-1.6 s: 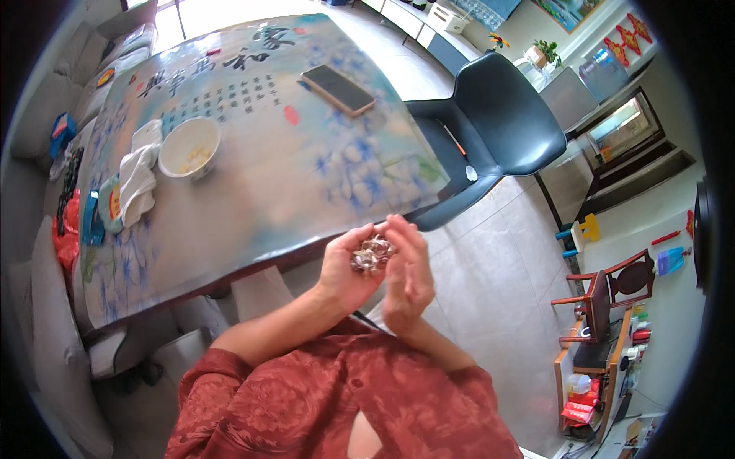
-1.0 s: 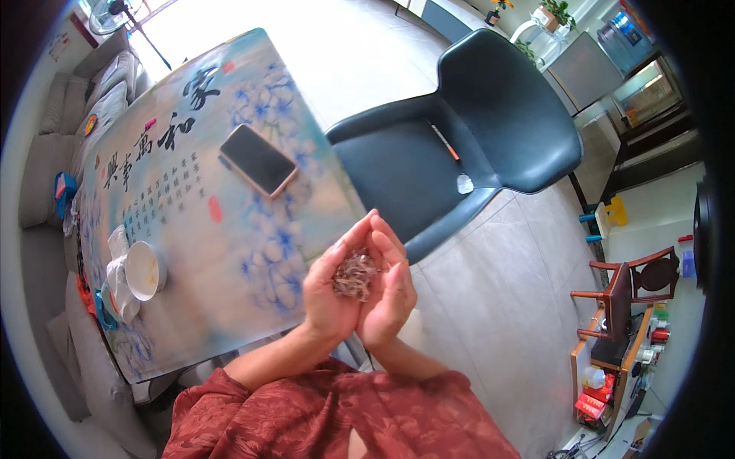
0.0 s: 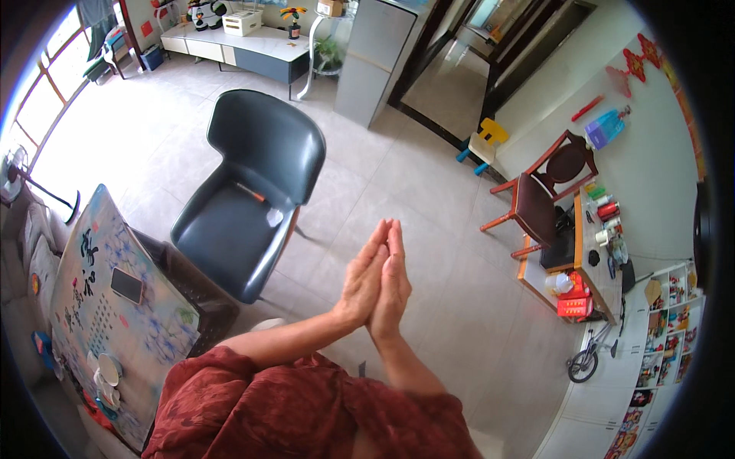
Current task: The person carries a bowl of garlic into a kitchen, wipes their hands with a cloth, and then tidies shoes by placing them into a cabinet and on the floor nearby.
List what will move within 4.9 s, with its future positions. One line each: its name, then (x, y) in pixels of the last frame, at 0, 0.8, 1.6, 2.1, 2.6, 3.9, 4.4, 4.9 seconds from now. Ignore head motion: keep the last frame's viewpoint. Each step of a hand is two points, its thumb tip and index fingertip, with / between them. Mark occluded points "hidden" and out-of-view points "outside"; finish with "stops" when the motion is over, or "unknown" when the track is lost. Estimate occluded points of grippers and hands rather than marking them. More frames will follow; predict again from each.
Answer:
left hand: (386, 249)/(386, 222) (353, 91)/(353, 84) (356, 52)/(344, 48) (309, 18)/(303, 17) (241, 11)/(236, 15) (160, 10)/(159, 13) (147, 14)/(147, 17) (142, 15)/(143, 17)
right hand: (397, 253)/(390, 226) (366, 84)/(356, 81) (362, 39)/(350, 43) (313, 12)/(305, 15) (249, 6)/(240, 12) (163, 7)/(160, 12) (149, 11)/(147, 16) (144, 12)/(143, 15)

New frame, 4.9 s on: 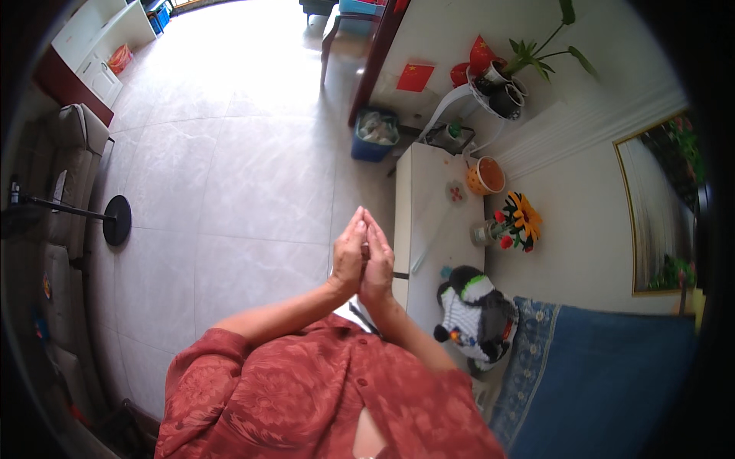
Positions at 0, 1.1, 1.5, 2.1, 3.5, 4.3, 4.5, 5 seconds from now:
left hand: (361, 228)/(366, 215) (386, 107)/(382, 108) (383, 111)/(383, 117) (383, 120)/(384, 121) (398, 111)/(389, 115) (387, 107)/(382, 106) (420, 102)/(413, 97) (407, 87)/(399, 85)
right hand: (372, 231)/(366, 215) (392, 106)/(385, 105) (388, 119)/(383, 118) (391, 120)/(385, 118) (397, 115)/(391, 118) (403, 94)/(389, 101) (414, 98)/(397, 99) (415, 79)/(403, 82)

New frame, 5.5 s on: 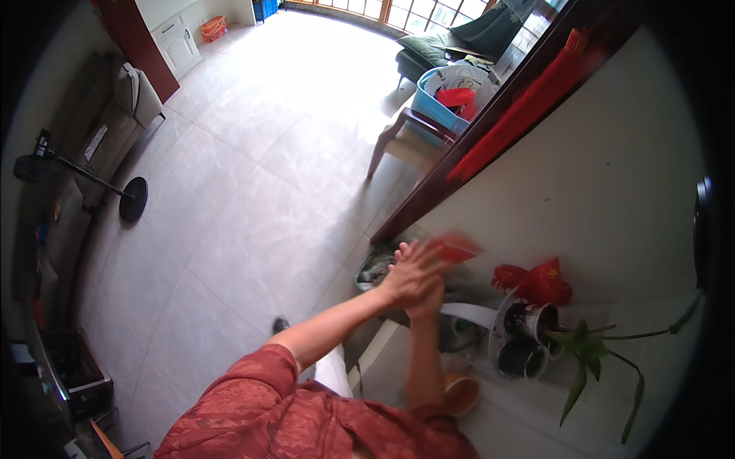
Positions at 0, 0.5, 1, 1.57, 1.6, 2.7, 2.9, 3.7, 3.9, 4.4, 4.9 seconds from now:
left hand: (428, 272)/(435, 252) (308, 271)/(324, 240) (125, 257)/(120, 236) (73, 342)/(82, 327) (73, 348)/(80, 335) (87, 435)/(82, 434) (88, 448)/(85, 448) unknown
right hand: (445, 266)/(415, 243) (323, 227)/(316, 214) (116, 244)/(116, 256) (79, 324)/(83, 319) (80, 333)/(85, 326) (95, 445)/(104, 451) (91, 451)/(100, 457) unknown

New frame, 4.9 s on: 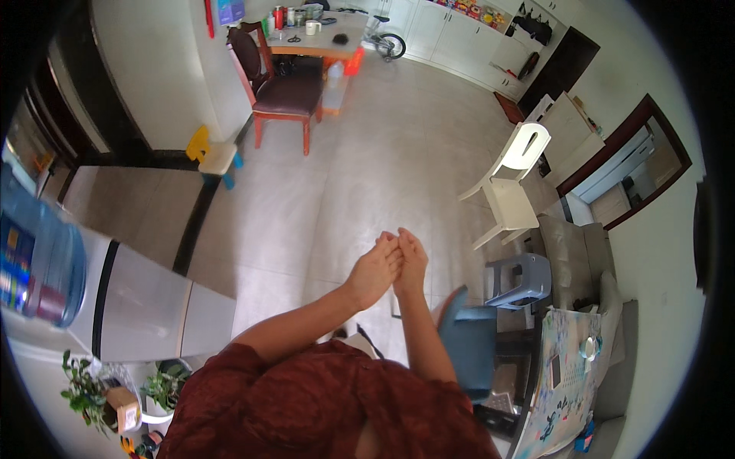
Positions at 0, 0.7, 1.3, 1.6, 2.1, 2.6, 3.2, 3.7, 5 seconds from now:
white bowl of garlic cloves: (586, 350) (586, 350) (586, 350) (586, 350) (586, 350) (586, 350) (582, 352) (580, 328) (537, 154)
left hand: (381, 233)/(409, 238) (458, 156)/(467, 163) (520, 201)/(523, 211) (541, 223)/(540, 229) (570, 247)/(567, 249) (579, 263)/(576, 265) (582, 275)/(579, 277) (584, 289)/(580, 292) (528, 160)/(521, 158)
right hand: (407, 235)/(401, 230) (460, 163)/(457, 162) (529, 208)/(522, 208) (542, 230)/(537, 228) (568, 259)/(566, 260) (573, 331)/(569, 333) (574, 352)/(570, 356) (570, 333)/(567, 332) (532, 172)/(528, 175)

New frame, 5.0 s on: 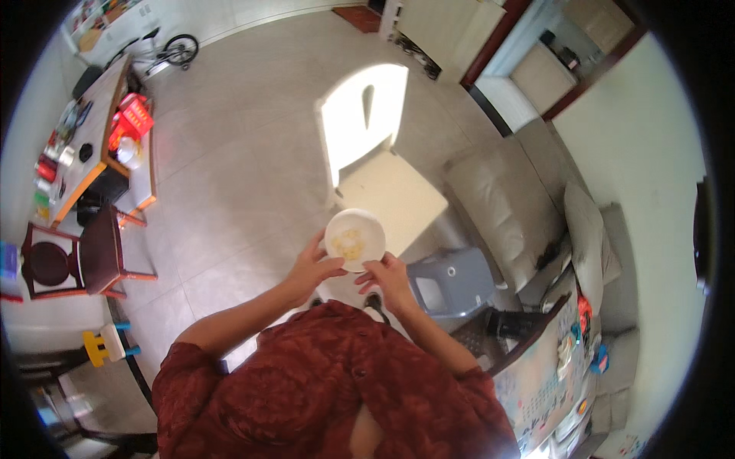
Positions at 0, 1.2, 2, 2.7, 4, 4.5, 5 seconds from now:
white bowl of garlic cloves: (355, 240) (239, 62) (313, 10) outside (500, 22) (528, 34) (549, 48)
left hand: (342, 260)/(336, 233) (236, 86)/(240, 87) (304, 23)/(310, 29) (378, 4)/(384, 11) (491, 24)/(494, 30) (522, 37)/(524, 42) (542, 49)/(543, 53)
right hand: (369, 261)/(366, 258) (260, 80)/(261, 84) (319, 26)/(323, 31) (388, 15)/(390, 20) (497, 33)/(497, 38) (526, 45)/(524, 48) (547, 57)/(545, 59)

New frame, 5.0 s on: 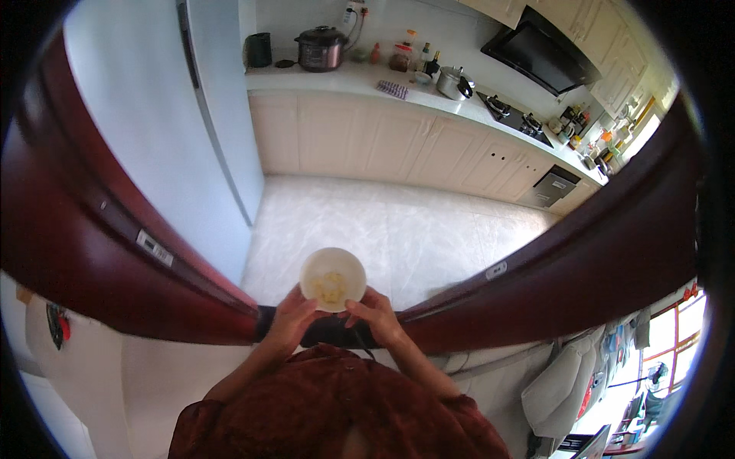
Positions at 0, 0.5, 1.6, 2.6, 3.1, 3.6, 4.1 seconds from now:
white bowl of garlic cloves: (333, 279) (393, 178) (504, 154) (566, 169) (581, 178) (594, 186) (599, 182)
left hand: (315, 299)/(320, 279) (377, 177)/(382, 178) (497, 144)/(498, 153) (563, 161)/(560, 166) (579, 171)/(576, 175) (593, 181)/(591, 184) (599, 179)/(597, 179)
right hand: (349, 303)/(345, 291) (399, 195)/(396, 196) (504, 161)/(501, 164) (566, 173)/(563, 176) (580, 180)/(578, 184) (594, 189)/(592, 191) (600, 186)/(598, 186)

